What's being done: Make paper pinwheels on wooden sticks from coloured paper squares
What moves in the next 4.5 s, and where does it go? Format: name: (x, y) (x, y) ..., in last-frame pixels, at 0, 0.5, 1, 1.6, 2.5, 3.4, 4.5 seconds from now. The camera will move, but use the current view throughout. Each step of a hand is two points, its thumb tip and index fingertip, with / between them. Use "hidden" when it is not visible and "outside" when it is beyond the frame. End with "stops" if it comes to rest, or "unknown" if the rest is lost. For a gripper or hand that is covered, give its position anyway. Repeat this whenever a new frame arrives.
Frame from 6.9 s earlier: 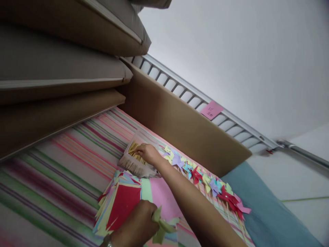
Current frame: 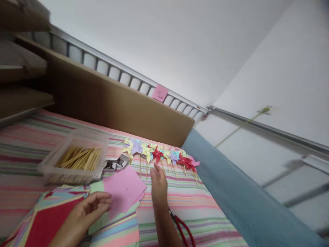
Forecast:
red paper square: (51, 222) (51, 222) (51, 222) (51, 239) (49, 235) (62, 208) (72, 188)
left hand: (111, 202)/(112, 198) (83, 189)/(86, 186) (55, 186)/(58, 181) (58, 206)/(58, 207) (55, 198)/(57, 197) (64, 208)/(72, 198) (73, 190)/(78, 185)

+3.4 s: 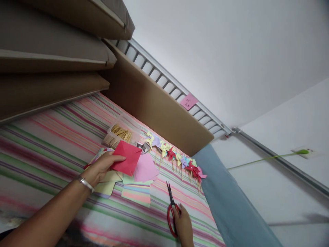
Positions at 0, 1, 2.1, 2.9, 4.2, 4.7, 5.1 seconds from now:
red paper square: (126, 158) (134, 149) (133, 149) (134, 151) (144, 167) (131, 147) (130, 147)
red-handled scissors: (173, 204) (179, 196) (133, 193) (134, 192) (156, 174) (130, 186) (129, 188)
left hand: (128, 158)/(128, 155) (138, 150)/(136, 149) (136, 149)/(137, 148) (137, 151)/(137, 150) (148, 164)/(148, 161) (135, 147)/(132, 144) (134, 147)/(132, 144)
right hand: (174, 204)/(174, 201) (172, 198)/(165, 187) (132, 191)/(128, 186) (131, 187)/(128, 186) (153, 172)/(157, 167) (138, 182)/(126, 182) (135, 182)/(124, 187)

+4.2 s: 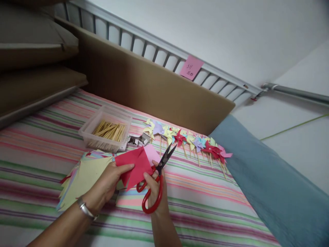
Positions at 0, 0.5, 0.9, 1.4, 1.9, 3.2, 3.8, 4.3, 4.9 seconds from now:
red paper square: (135, 167) (110, 146) (111, 145) (115, 148) (113, 146) (118, 164) (109, 146) (110, 148) (112, 149)
red-handled scissors: (159, 170) (122, 193) (122, 195) (125, 193) (125, 193) (151, 172) (120, 197) (119, 197) (120, 195)
left hand: (136, 163)/(137, 160) (113, 145)/(112, 142) (114, 145)/(112, 142) (116, 148)/(115, 145) (113, 147)/(111, 141) (122, 159)/(124, 154) (111, 144)/(109, 139) (110, 146)/(110, 142) (111, 148)/(110, 141)
right hand: (147, 172)/(154, 163) (119, 195)/(113, 192) (116, 195)/(112, 198) (117, 191)/(114, 194) (113, 196)/(114, 197) (140, 174)/(144, 165) (115, 198)/(110, 198) (111, 197)/(108, 199) (112, 193)/(109, 195)

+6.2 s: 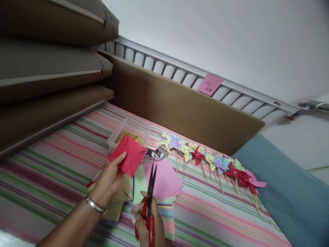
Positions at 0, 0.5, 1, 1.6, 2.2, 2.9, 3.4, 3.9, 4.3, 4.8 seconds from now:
red paper square: (127, 154) (155, 180) (143, 177) (134, 158) (134, 159) (136, 160) (136, 160) (131, 157) (130, 160) (141, 166)
red-handled scissors: (149, 205) (175, 192) (171, 194) (139, 212) (140, 212) (140, 210) (140, 209) (181, 218) (208, 224) (216, 228)
left hand: (129, 154)/(128, 148) (154, 176)/(156, 178) (147, 174)/(147, 168) (136, 157)/(134, 152) (136, 158)/(134, 157) (137, 159)/(135, 159) (136, 159)/(135, 157) (133, 156)/(130, 152) (133, 157)/(131, 152) (142, 164)/(141, 159)
right hand: (136, 205)/(140, 194) (162, 197)/(166, 183) (158, 194)/(162, 181) (136, 212)/(128, 213) (137, 209)/(128, 212) stops

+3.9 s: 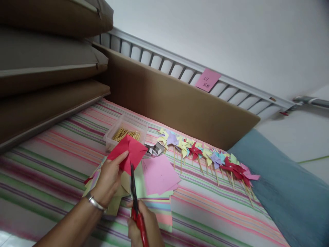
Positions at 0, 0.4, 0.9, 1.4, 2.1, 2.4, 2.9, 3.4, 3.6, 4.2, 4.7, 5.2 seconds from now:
red paper square: (128, 153) (128, 157) (138, 162) (145, 166) (140, 165) (141, 164) (144, 166) (144, 166) (146, 169) (149, 173) (149, 172) (149, 182)
red-handled scissors: (178, 212) (204, 216) (212, 220) stops
left hand: (130, 152)/(128, 149) (130, 154)/(128, 148) (139, 160)/(139, 155) (147, 163)/(146, 157) (142, 161)/(142, 157) (143, 163)/(143, 159) (147, 166)/(145, 162) (147, 165)/(145, 159) (149, 167)/(148, 162) (154, 171)/(153, 170) (155, 176)/(155, 170) (153, 182)/(152, 173)

